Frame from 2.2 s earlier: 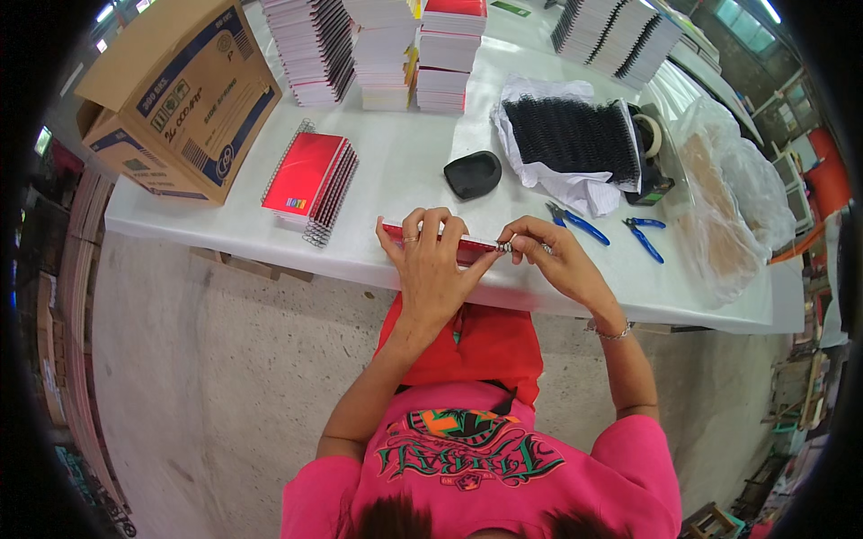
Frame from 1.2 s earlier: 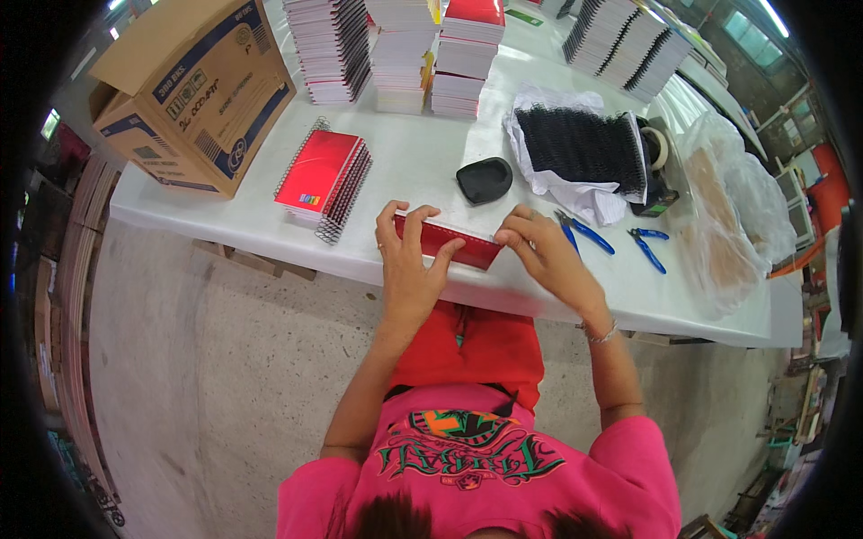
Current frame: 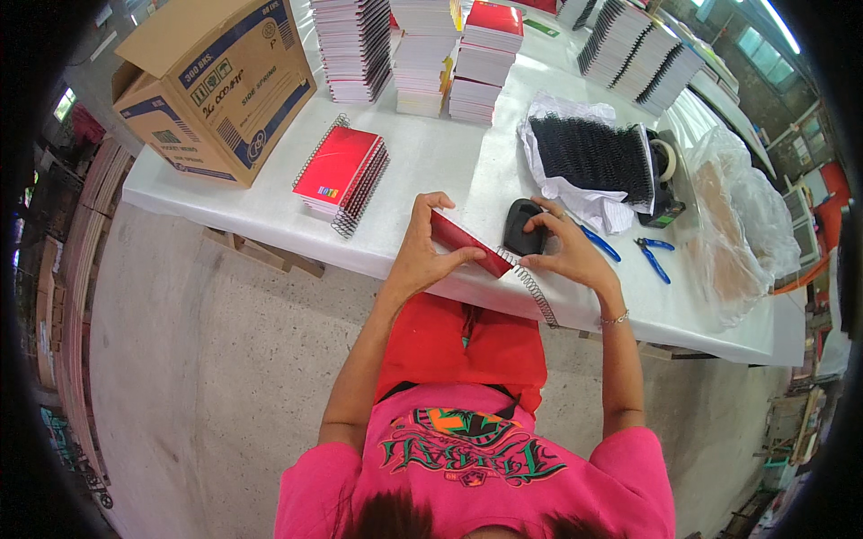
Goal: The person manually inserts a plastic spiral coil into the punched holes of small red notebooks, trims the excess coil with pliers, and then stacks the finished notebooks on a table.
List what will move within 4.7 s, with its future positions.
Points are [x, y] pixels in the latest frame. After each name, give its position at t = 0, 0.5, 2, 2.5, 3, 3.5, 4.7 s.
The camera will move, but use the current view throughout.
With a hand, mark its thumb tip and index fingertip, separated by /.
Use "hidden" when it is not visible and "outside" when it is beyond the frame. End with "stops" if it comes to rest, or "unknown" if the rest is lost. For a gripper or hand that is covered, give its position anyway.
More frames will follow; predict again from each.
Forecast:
red notebook: [471, 245] [477, 244] [492, 243] [492, 241] [490, 231] [495, 229] [325, 134]
black spiral coil: [531, 283] [530, 269] [516, 245] [505, 234] [500, 218] [503, 215] [343, 110]
black rubber pad: [525, 226] [560, 223] [512, 207] [490, 204] [502, 196] stops
large blue-handled pliers: [593, 243] [593, 243] [593, 243] [593, 243] [587, 248] [484, 264] [592, 240]
left hand: [486, 257]/[448, 201] [490, 256]/[445, 187] [485, 234]/[474, 187] [481, 232]/[471, 188] [470, 218]/[466, 208] [464, 224]/[470, 208] [296, 90]/[315, 63]
right hand: [525, 259]/[538, 241] [550, 245]/[553, 237] [513, 203]/[521, 218] [494, 214]/[508, 219] [581, 254]/[605, 234] [470, 277]/[495, 236] [588, 252]/[602, 230]

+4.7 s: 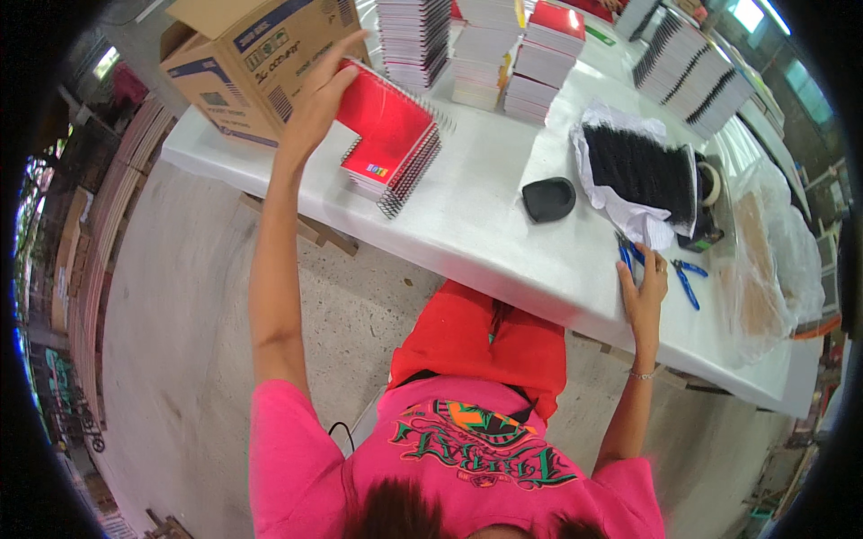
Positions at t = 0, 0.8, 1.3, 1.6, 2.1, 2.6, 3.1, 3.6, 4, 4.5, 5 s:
red notebook: [383, 112] [395, 155] [399, 153] [394, 155] [396, 152] [399, 141] stops
red notebook: [557, 19] [557, 19] [557, 19] [557, 19] [559, 20] [600, 36] [591, 212] [565, 255] [538, 240] [545, 245] [549, 237]
black spiral coil: [402, 92] [413, 173] [416, 170] [412, 172] [409, 169] [412, 159] stops
left hand: [353, 67]/[375, 43] [438, 123]/[453, 133] [442, 121]/[452, 134] [440, 121]/[451, 128] [427, 109]/[444, 111] [415, 191]/[388, 111] [488, 192]/[469, 105] [517, 243]/[543, 229] [496, 238]/[526, 218] [560, 281]/[546, 232] [573, 265]/[550, 236]
right hand: [623, 266]/[640, 245] [606, 92]/[604, 89] [569, 12]/[576, 29] [569, 18]/[568, 31] [569, 20]/[571, 28] [607, 45]/[621, 46] [607, 224]/[609, 199] [657, 184]/[661, 178] [660, 180]/[668, 168] [680, 169]/[686, 160] [682, 167]/[686, 148]

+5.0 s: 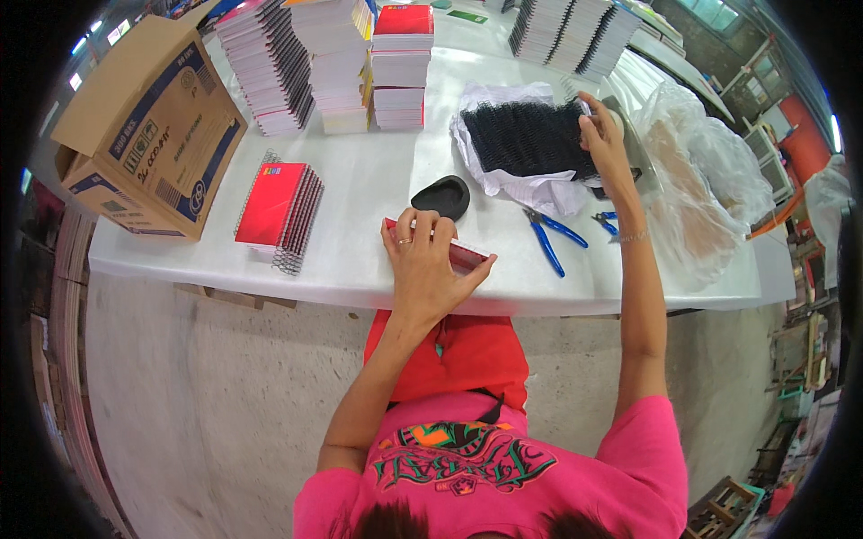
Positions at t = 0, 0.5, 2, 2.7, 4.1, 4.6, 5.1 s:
red notebook: [445, 247] [446, 246] [451, 231] [401, 244] [424, 248] [436, 248] [433, 253]
black spiral coil: [588, 124] [522, 232] [531, 236] [474, 273] [474, 253] [471, 247] [461, 249]
black rubber pad: [441, 197] [441, 197] [441, 197] [444, 203] [478, 210] [469, 225] [448, 226]
left hand: [486, 260]/[453, 240] [489, 257]/[456, 240] [448, 230]/[440, 211] [406, 246]/[377, 215] [437, 257]/[397, 195] [422, 241]/[416, 208] [422, 238]/[425, 201]
right hand: [577, 121]/[577, 101] [517, 243]/[507, 222] [506, 235]/[508, 232] [450, 228]/[455, 207] [497, 234]/[503, 225] [487, 231]/[495, 220] [469, 227]/[486, 207]

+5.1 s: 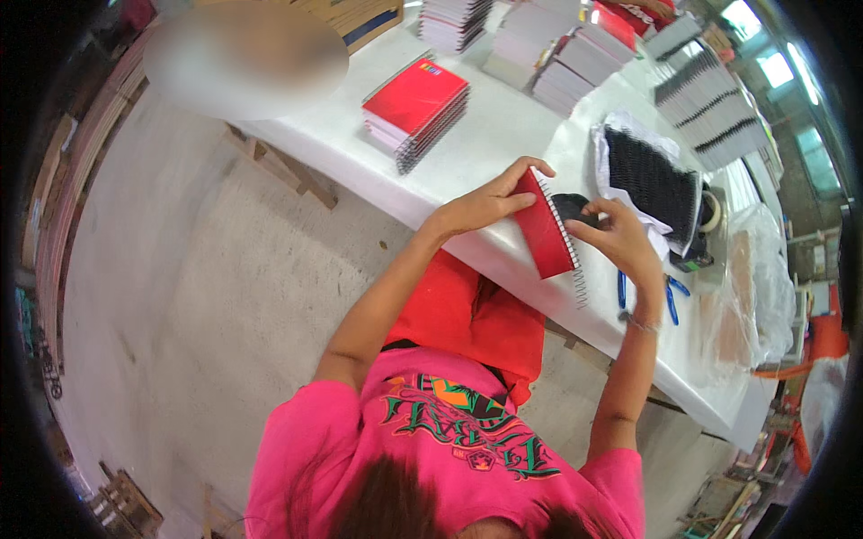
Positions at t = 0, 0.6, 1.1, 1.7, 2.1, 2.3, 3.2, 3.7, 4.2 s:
red notebook: [543, 226] [552, 226] [555, 218] [558, 219] [559, 219] [556, 221] [414, 92] [421, 94] [427, 94]
black spiral coil: [565, 237] [575, 230] [572, 212] [569, 211] [568, 208] [567, 206] [391, 69] [405, 67] [411, 68]
black rubber pad: [574, 212] [577, 188] stops
large blue-handled pliers: [623, 283] [623, 283] [634, 271] [542, 245] [535, 246] [539, 273] [619, 257] stops
left hand: [539, 208]/[555, 180] [537, 205]/[554, 173] [539, 198]/[535, 184] [530, 210]/[535, 195] [520, 212]/[527, 197] [521, 216]/[529, 200] [374, 85]/[370, 89] [371, 70]/[386, 77] [366, 69]/[392, 78]
right hand: [582, 223]/[597, 215] [571, 203]/[579, 194] [627, 279]/[651, 267] [520, 267]/[559, 237] [513, 266]/[549, 240] [541, 267]/[523, 255] [642, 232]/[644, 225] [644, 194]/[641, 191] [658, 39]/[657, 47]

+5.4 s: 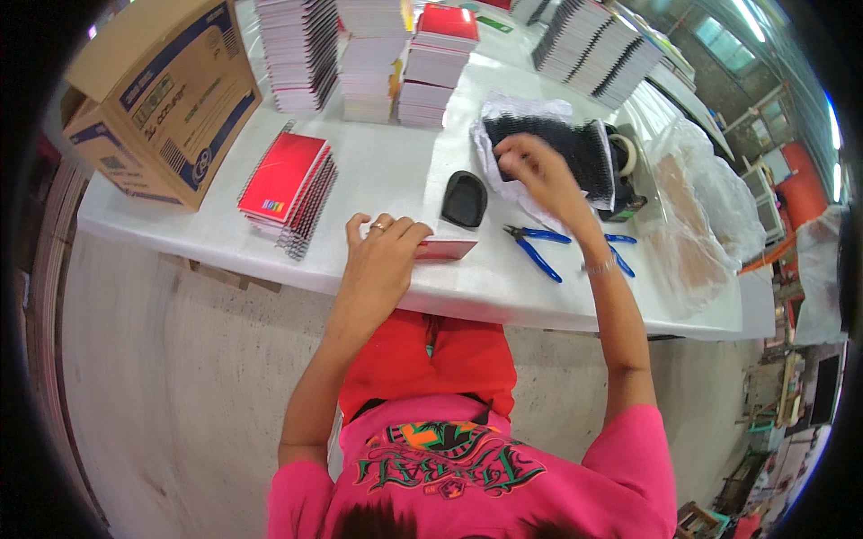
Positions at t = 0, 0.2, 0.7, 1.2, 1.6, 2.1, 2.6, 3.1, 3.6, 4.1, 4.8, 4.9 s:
red notebook: [431, 249] [435, 262] [433, 256] [430, 254] [428, 254] [426, 253] [429, 247] [413, 254] [418, 253] [425, 254] [434, 250] [436, 255]
black spiral coil: hidden hidden [535, 196] [503, 255] [498, 263] [514, 258] [514, 248] [489, 283] [493, 291] [489, 291] [465, 259] [460, 265]
black rubber pad: [464, 199] [464, 199] [464, 199] [464, 199] [464, 199] [464, 199] [464, 199] [465, 202] [473, 243] [506, 262] [482, 218] [466, 239]
left hand: [412, 248]/[423, 237] [417, 256]/[428, 247] [474, 272]/[434, 245] [474, 268]/[434, 245] [470, 266]/[431, 239] [462, 257]/[432, 237] [428, 249]/[399, 220] [426, 263]/[388, 218] [432, 269]/[393, 216] [444, 273]/[393, 196] [421, 247]/[406, 204] [427, 249]/[415, 205]
right hand: [508, 171]/[507, 148] [568, 141]/[574, 134] [524, 191]/[516, 184] [499, 257]/[491, 249] [488, 266]/[485, 255] [485, 256]/[487, 243] [481, 252]/[478, 242] [473, 235]/[472, 205] [502, 261]/[499, 253] [516, 284]/[511, 265] [478, 241]/[497, 226] [475, 257]/[488, 240]

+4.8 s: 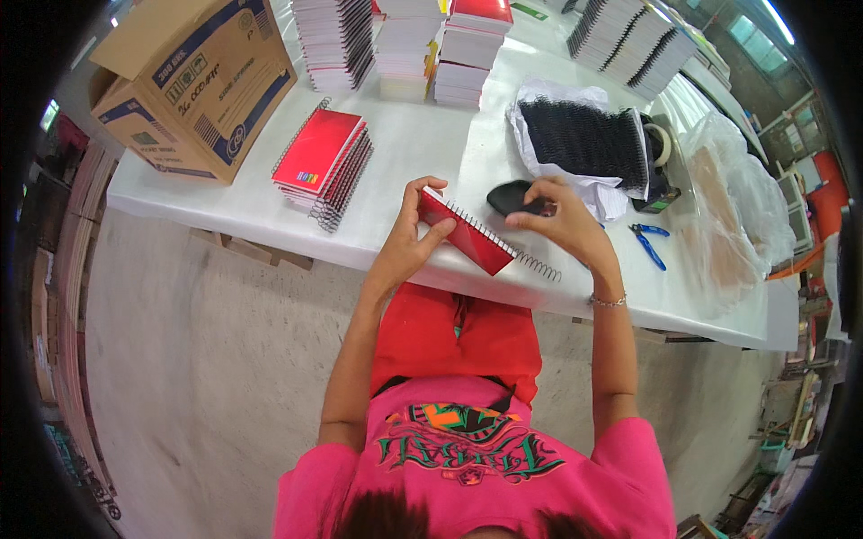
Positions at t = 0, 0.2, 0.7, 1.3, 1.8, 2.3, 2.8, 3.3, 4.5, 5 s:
red notebook: [467, 232] [468, 237] [475, 238] [475, 230] [478, 235] [478, 230] [481, 227] [312, 117] [337, 153] [337, 145]
black spiral coil: [498, 240] [492, 246] [496, 240] [490, 218] [490, 224] [484, 218] [483, 217] [332, 94] [349, 172] [350, 168]
black rubber pad: [516, 199] [499, 219] [494, 210] [511, 193] stops
large blue-handled pliers: [575, 219] [575, 219] [575, 219] [561, 225] [596, 246] [457, 273] [476, 301] [605, 234] stops
left hand: [454, 226]/[441, 182] [460, 228]/[450, 184] [462, 233]/[455, 187] [453, 217]/[440, 197] [452, 228]/[448, 214] [438, 242]/[446, 220] [444, 245]/[451, 219] [273, 73]/[288, 51] [387, 125]/[357, 87] [367, 161]/[337, 96]
right hand: [511, 223]/[531, 210] [508, 238]/[521, 223] [504, 237]/[512, 225] [541, 233]/[565, 204] [575, 249]/[596, 235] [448, 294]/[473, 254] [494, 278]/[460, 287] [596, 239]/[607, 222] stops

